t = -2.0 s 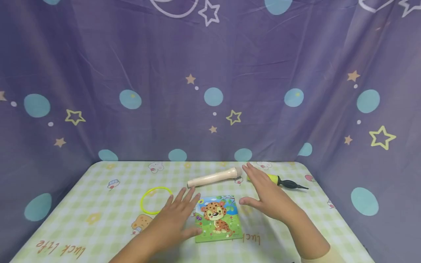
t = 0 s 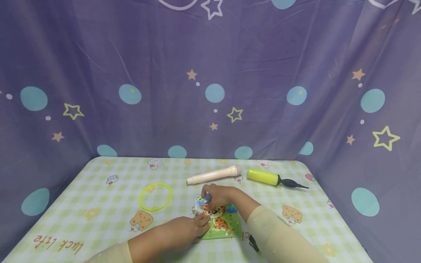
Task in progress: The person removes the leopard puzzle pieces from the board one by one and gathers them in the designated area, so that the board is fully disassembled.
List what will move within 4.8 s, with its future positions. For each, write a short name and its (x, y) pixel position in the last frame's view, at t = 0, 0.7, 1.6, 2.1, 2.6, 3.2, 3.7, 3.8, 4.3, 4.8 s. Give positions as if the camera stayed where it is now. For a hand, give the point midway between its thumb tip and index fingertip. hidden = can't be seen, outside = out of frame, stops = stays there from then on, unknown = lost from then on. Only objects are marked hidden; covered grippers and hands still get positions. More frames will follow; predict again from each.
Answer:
puzzle piece with sky and leopard ear: (205, 200) (203, 202) (204, 201) (205, 201) (227, 193) (244, 199) stops
right hand: (201, 204) (201, 204) (198, 201) (201, 197) (222, 186) (238, 196) (238, 197) (237, 196) (205, 204) (204, 208)

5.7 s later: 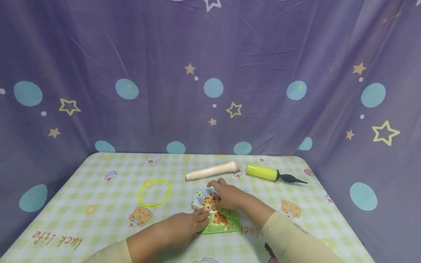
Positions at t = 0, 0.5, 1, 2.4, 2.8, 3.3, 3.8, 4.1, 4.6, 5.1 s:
puzzle piece with leopard forehead: (212, 196) (212, 196) (213, 196) (259, 195) stops
right hand: (204, 198) (210, 203) (212, 201) (255, 192) (256, 193) (242, 189) (217, 200) stops

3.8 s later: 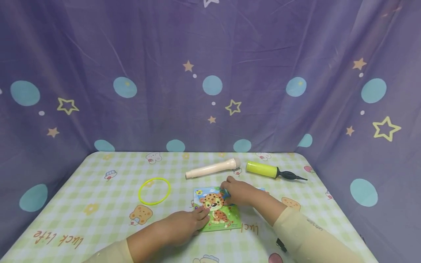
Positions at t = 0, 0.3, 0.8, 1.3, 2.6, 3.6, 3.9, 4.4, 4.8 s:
puzzle piece with sky and tree: (226, 194) (226, 194) (226, 194) (226, 193) (245, 188) (279, 196) stops
right hand: (217, 198) (217, 199) (218, 198) (218, 197) (236, 181) (269, 189) (269, 189) (270, 190) (249, 185)

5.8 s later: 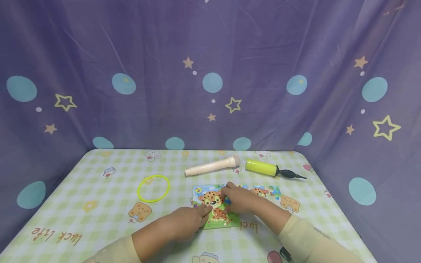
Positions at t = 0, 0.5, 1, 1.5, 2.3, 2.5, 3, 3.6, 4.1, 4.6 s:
puzzle piece with grass and pond: (227, 203) (228, 203) (229, 202) (240, 197) (273, 207) (276, 207) (281, 208) stops
right hand: (217, 207) (218, 206) (218, 201) (233, 194) (264, 201) (268, 202) (272, 202) (273, 201) (248, 194) (214, 200)

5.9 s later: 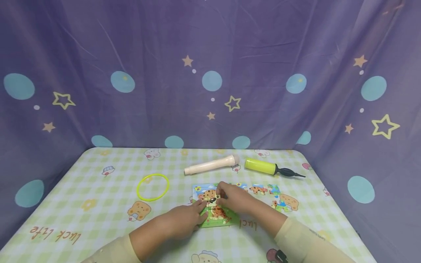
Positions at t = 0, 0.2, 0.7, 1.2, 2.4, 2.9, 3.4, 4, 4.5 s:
puzzle piece with leopard face: (214, 201) (214, 199) (238, 190) (257, 199) (261, 202) stops
right hand: (211, 199) (213, 197) (235, 186) (254, 194) (258, 200) (250, 188) (217, 193) (200, 202) (201, 204)

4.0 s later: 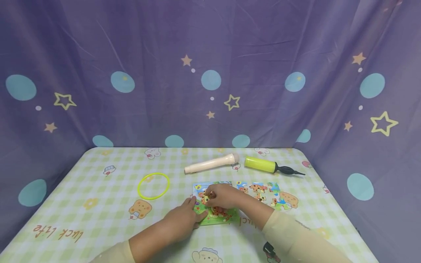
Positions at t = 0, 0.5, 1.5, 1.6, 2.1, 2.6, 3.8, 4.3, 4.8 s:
puzzle piece with leopard cheek: (203, 201) (204, 200) (231, 186) (236, 189) (246, 197) (246, 199) hidden hidden hidden
right hand: (200, 200) (201, 202) (227, 183) (232, 185) (243, 194) (244, 196) (222, 205) (220, 211) (221, 212)

